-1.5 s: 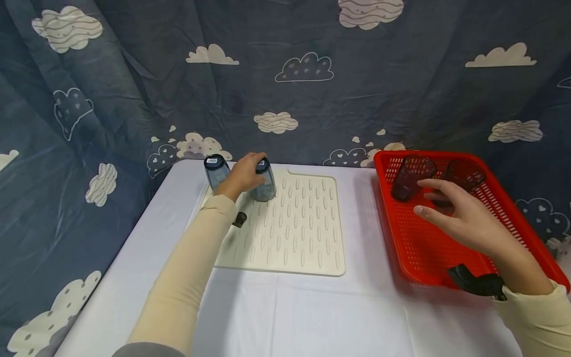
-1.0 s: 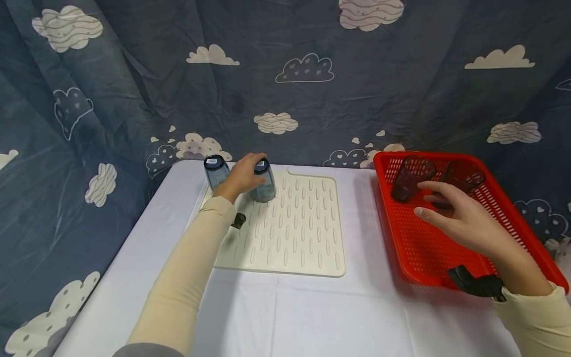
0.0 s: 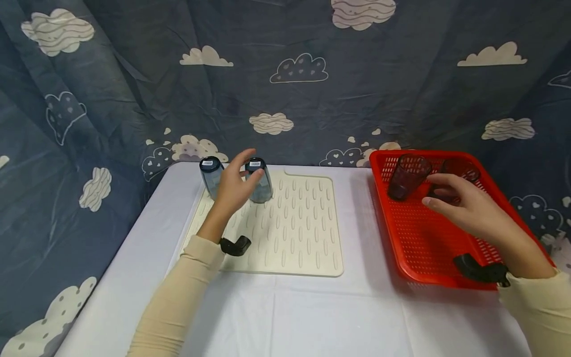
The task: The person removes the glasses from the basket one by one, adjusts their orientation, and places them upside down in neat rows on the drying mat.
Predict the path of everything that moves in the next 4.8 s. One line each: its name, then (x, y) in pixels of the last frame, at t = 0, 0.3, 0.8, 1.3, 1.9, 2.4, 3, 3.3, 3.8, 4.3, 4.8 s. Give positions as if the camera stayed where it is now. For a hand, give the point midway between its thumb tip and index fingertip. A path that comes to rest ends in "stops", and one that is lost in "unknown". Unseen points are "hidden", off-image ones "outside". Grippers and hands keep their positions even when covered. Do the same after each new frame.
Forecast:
blue-gray translucent glass: (456, 178) (456, 178) (456, 178) (456, 178) (456, 178) (449, 182) (447, 182) (448, 182) (474, 168) (492, 152) (492, 135)
left hand: (269, 160) (277, 175) (283, 184) (292, 195) (295, 201) (297, 203) (298, 205) (296, 206) (291, 207) (293, 210) (293, 211)
right hand: (431, 189) (438, 183) (452, 174) (462, 168) (462, 167) (458, 167) (458, 168) (456, 170) (487, 152) (511, 133) (515, 116)

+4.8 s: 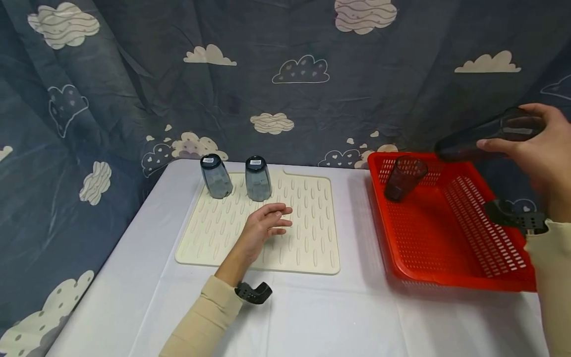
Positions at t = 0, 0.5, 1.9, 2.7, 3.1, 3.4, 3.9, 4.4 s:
blue-gray translucent glass: (489, 136) (459, 143) (325, 199) (313, 207) (313, 212) (314, 212) (311, 208) (312, 198)
left hand: (293, 210) (295, 212) (292, 211) (300, 210) (303, 217) (305, 218) (301, 206) (299, 190)
right hand: (509, 120) (476, 128) (342, 192) (331, 199) (331, 203) (332, 205) (336, 203) (338, 200)

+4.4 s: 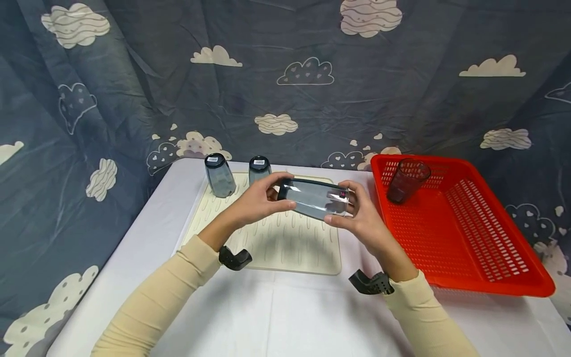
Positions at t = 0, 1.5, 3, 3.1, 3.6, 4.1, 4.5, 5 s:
blue-gray translucent glass: (315, 198) (315, 173) (298, 182) (297, 182) (301, 180) (304, 181) stops
left hand: (302, 190) (320, 159) (309, 170) (308, 169) (312, 169) (316, 171) stops
right hand: (341, 200) (344, 188) (354, 212) (355, 211) (374, 213) (389, 213) (405, 207) (404, 204)

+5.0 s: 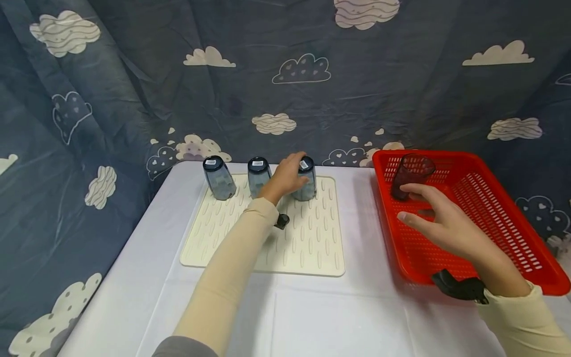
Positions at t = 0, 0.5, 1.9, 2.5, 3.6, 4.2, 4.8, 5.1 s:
blue-gray translucent glass: (412, 177) (412, 177) (412, 177) (412, 177) (408, 176) (408, 177) (415, 176) (426, 171)
left hand: (316, 166) (315, 165) (295, 196) (284, 219) (279, 230) (273, 230) stops
right hand: (406, 202) (409, 200) (431, 171) (423, 159) (419, 163) (420, 166) (425, 166) (438, 158)

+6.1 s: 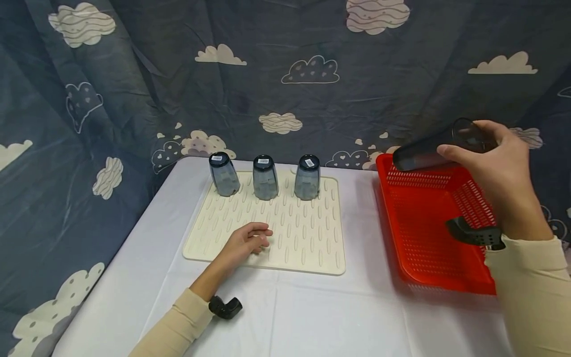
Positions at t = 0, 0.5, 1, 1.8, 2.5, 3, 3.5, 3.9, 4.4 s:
blue-gray translucent glass: (442, 147) (398, 151) (345, 165) (297, 208) (291, 215) (293, 220) (290, 223) (287, 228) (284, 227)
right hand: (459, 135) (422, 138) (368, 152) (316, 196) (311, 201) (314, 207) (316, 215) (313, 227) (311, 227)

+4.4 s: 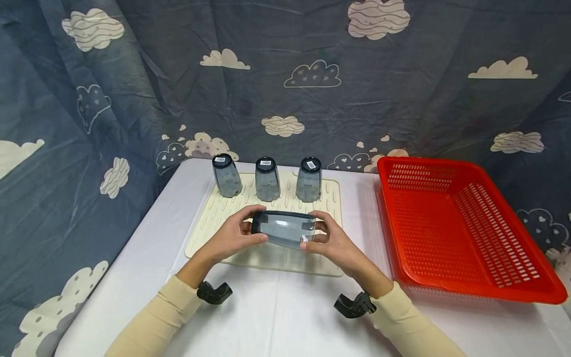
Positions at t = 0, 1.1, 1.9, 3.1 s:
blue-gray translucent glass: (285, 228) (283, 210) (239, 199) (215, 203)
left hand: (276, 222) (278, 197) (245, 187) (224, 191)
right hand: (312, 228) (306, 219) (329, 245) (340, 246)

